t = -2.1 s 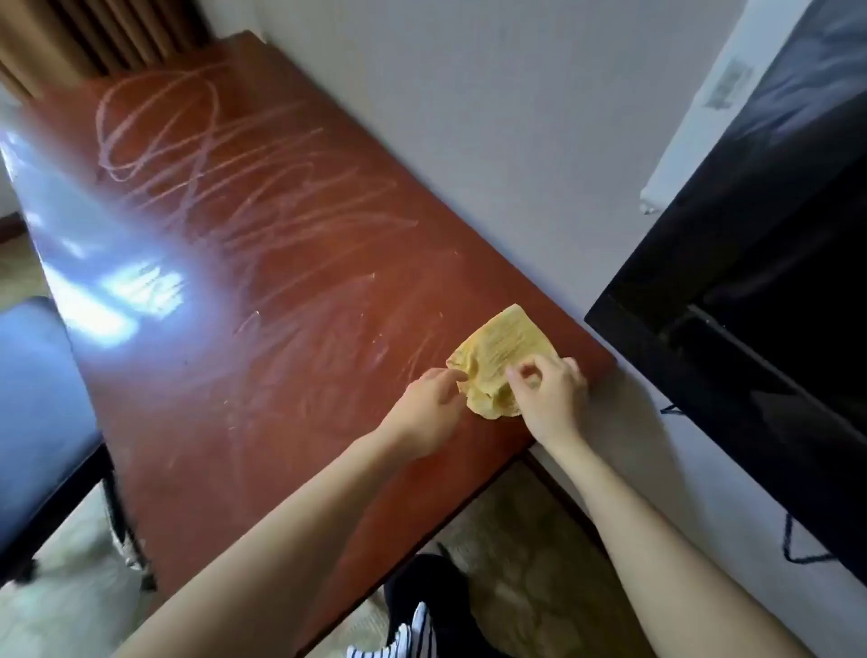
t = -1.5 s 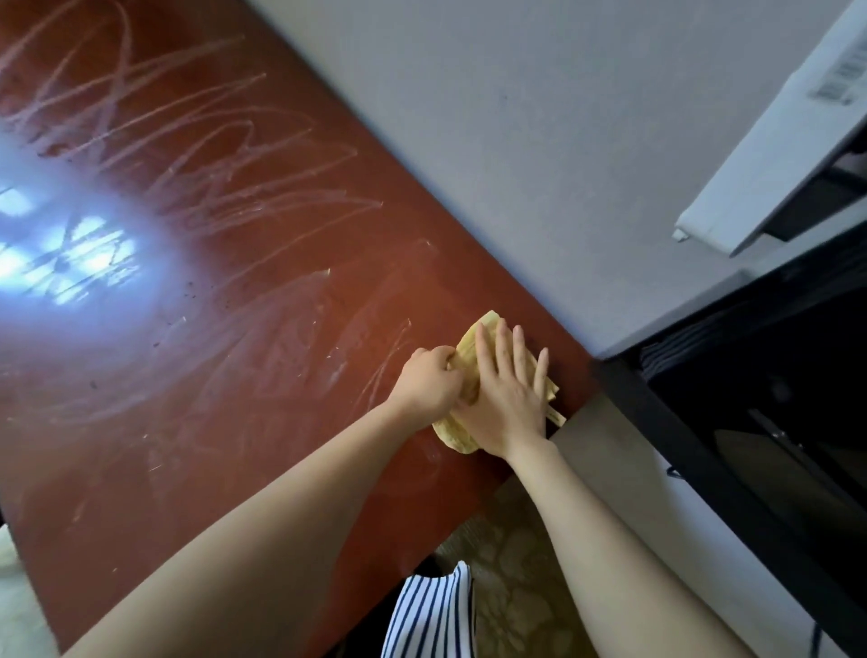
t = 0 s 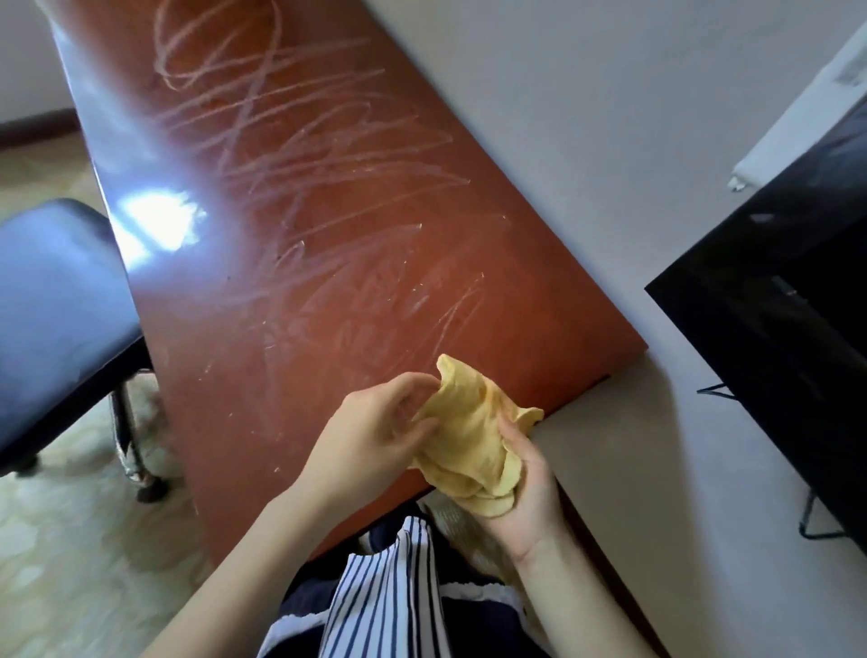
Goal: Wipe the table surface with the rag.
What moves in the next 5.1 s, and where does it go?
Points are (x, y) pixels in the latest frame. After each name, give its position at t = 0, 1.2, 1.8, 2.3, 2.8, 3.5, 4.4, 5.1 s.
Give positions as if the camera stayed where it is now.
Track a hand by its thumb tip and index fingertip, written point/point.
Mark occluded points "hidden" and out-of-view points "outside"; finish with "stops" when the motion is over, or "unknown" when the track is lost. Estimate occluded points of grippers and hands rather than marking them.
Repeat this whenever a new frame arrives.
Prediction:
yellow rag: (471, 434) (500, 434) (592, 315) (499, 368) (515, 397) (445, 407) (270, 556) (213, 496)
left hand: (437, 415)/(445, 381) (430, 472)/(439, 407) (447, 462)/(451, 402) (430, 465)/(440, 405) (367, 496)/(318, 409) (264, 590)/(197, 484) (229, 590)/(187, 494) (202, 584)/(124, 532)
right hand: (491, 411)/(452, 404) (494, 471)/(471, 426) (575, 323)/(580, 289) (473, 400)/(461, 352) (516, 431)/(490, 391) (411, 428)/(423, 380) (288, 611)/(246, 550) (242, 524)/(183, 498)

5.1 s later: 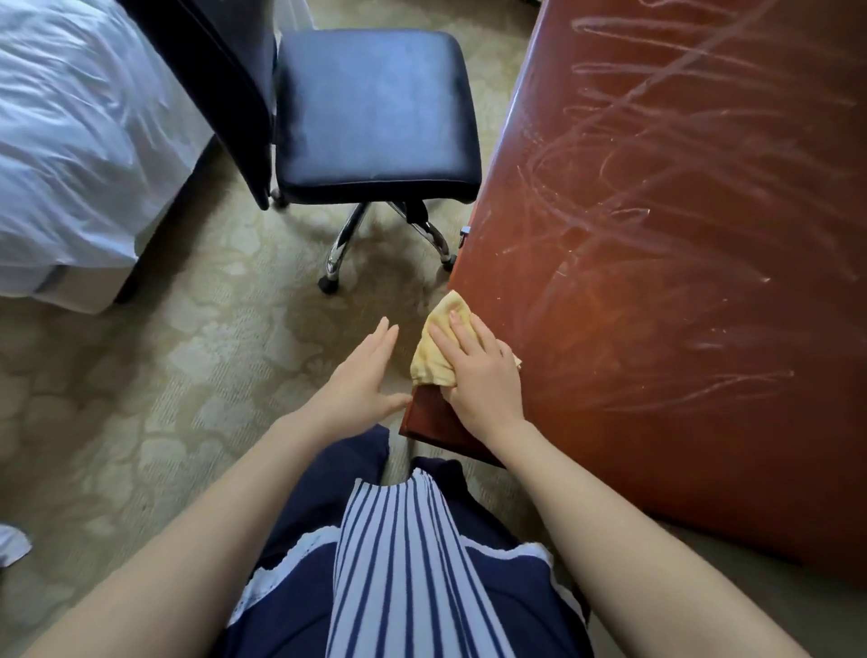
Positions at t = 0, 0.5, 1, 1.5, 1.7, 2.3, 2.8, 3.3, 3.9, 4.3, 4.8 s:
yellow rag: (450, 345) (604, 423) (535, 339) (565, 444) (641, 439) (547, 330) (502, 452) (517, 277) (471, 415) (599, 471) (607, 422)
left hand: (414, 396)/(397, 317) (444, 441)/(444, 322) (445, 440)/(447, 322) (442, 442)/(445, 323) (445, 439)/(448, 322) (426, 429)/(449, 323) (419, 436)/(444, 329) (410, 376)/(405, 301) (431, 366)/(434, 293) (476, 366)/(486, 303) (481, 373)/(500, 303)
right hand: (449, 381)/(434, 328) (591, 467)/(600, 408) (503, 352)/(523, 308) (550, 469)/(546, 425) (625, 467)/(631, 419) (535, 346)/(537, 297) (505, 468)/(473, 447) (521, 292)/(504, 256) (446, 451)/(433, 410) (585, 503)/(580, 444) (579, 404)/(626, 380)

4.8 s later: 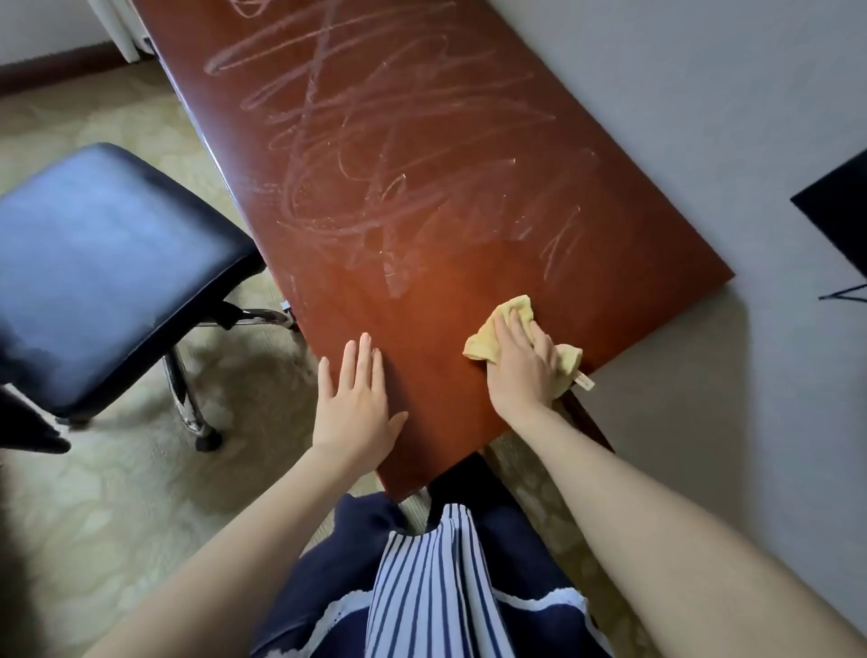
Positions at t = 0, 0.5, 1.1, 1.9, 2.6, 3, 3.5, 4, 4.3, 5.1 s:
yellow rag: (518, 345) (567, 341) (596, 234) (613, 274) (553, 255) (602, 310) (692, 246) (598, 247) (590, 302) (657, 216)
left hand: (409, 402)/(371, 338) (490, 329)/(467, 283) (513, 329)/(479, 280) (505, 335)/(482, 278) (503, 334)/(480, 278) (506, 338)/(479, 279) (511, 357)/(479, 282) stops
right hand: (490, 351)/(501, 305) (576, 366)/(555, 328) (585, 244)/(576, 214) (622, 297)/(603, 265) (542, 272)/(521, 237) (606, 339)/(586, 298) (685, 253)/(683, 228) (588, 264)/(571, 233) (585, 319)/(569, 291) (650, 213)/(641, 203)

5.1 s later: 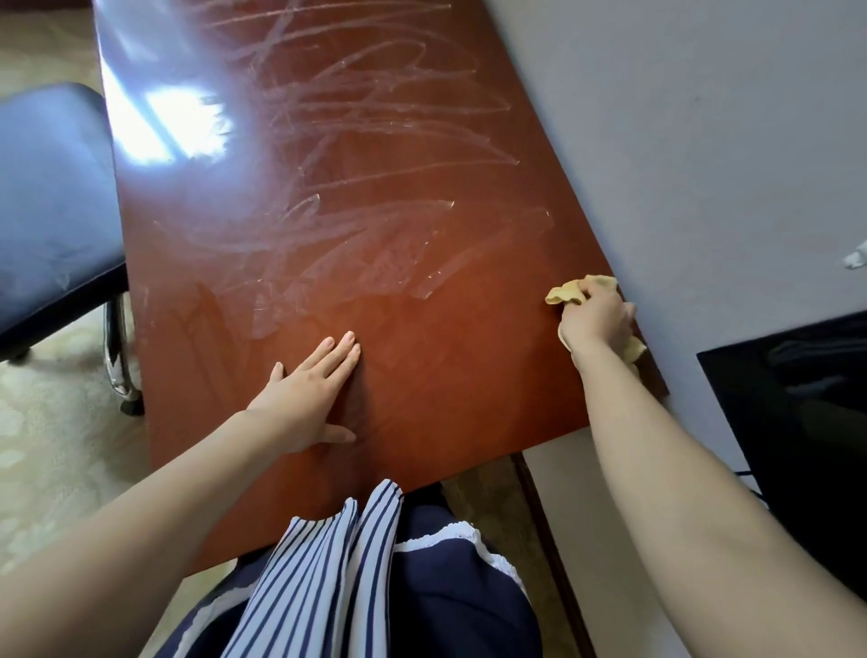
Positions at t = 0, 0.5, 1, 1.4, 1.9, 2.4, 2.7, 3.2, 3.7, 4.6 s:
yellow rag: (591, 304) (446, 337) (487, 388) (571, 303) (511, 283) (458, 391) (546, 384) (604, 306) (444, 279) (590, 328)
right hand: (582, 300)/(579, 284) (423, 351)/(420, 316) (497, 422)/(493, 394) (577, 317)/(577, 298) (465, 285)/(490, 276) (435, 410)/(435, 399) (525, 397)/(530, 382) (589, 294)/(602, 283) (415, 284)/(414, 272) (577, 326)/(581, 314)

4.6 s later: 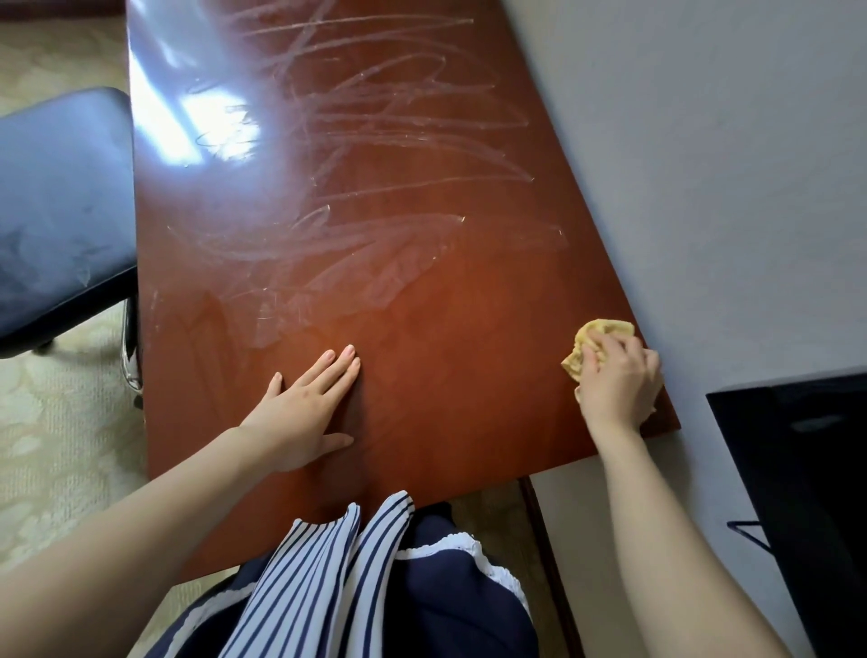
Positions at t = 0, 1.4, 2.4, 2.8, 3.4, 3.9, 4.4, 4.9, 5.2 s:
yellow rag: (601, 353) (372, 447) (192, 313) (187, 419) (218, 461) (225, 434) (219, 446) (400, 327) (286, 399)
left hand: (354, 439)/(355, 355) (247, 493)/(173, 378) (153, 503)/(83, 409) (150, 486)/(108, 392) (180, 443)/(170, 450) (157, 390)/(160, 401) (204, 380)/(200, 387) (218, 415)/(227, 410) (202, 432)/(191, 378)
right hand: (587, 351)/(593, 338) (382, 478)/(345, 477) (170, 311)/(164, 308) (189, 457)/(148, 452) (235, 436)/(245, 403) (262, 405)/(258, 407) (206, 447)/(225, 397) (393, 338)/(417, 312) (257, 444)/(264, 411)

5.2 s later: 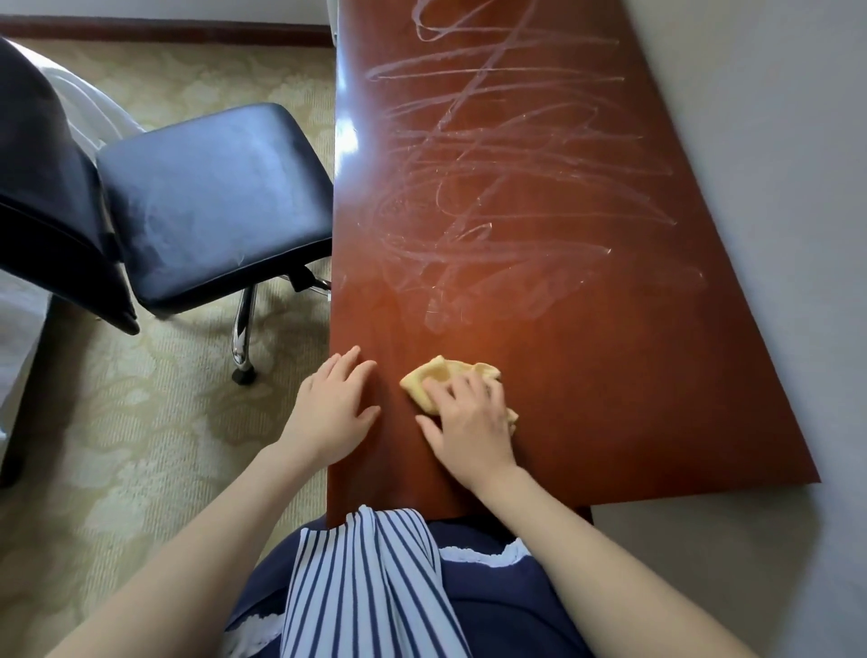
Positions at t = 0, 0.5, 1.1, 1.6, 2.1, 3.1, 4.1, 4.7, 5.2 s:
yellow rag: (452, 385) (503, 338) (408, 312) (520, 359) (465, 303) (498, 307) (566, 434) (454, 396) (523, 464)
left hand: (381, 401)/(372, 353) (394, 439)/(358, 342) (392, 438)/(357, 341) (392, 441)/(358, 343) (390, 438)/(360, 343) (380, 443)/(361, 343) (361, 463)/(359, 343) (367, 440)/(357, 354) (442, 423)/(447, 332)
right hand: (423, 420)/(433, 392) (501, 365)/(493, 344) (401, 326)/(402, 310) (525, 394)/(515, 365) (460, 319)/(458, 298) (498, 320)/(495, 303) (558, 465)/(561, 434) (442, 424)/(438, 399) (519, 501)/(509, 468)

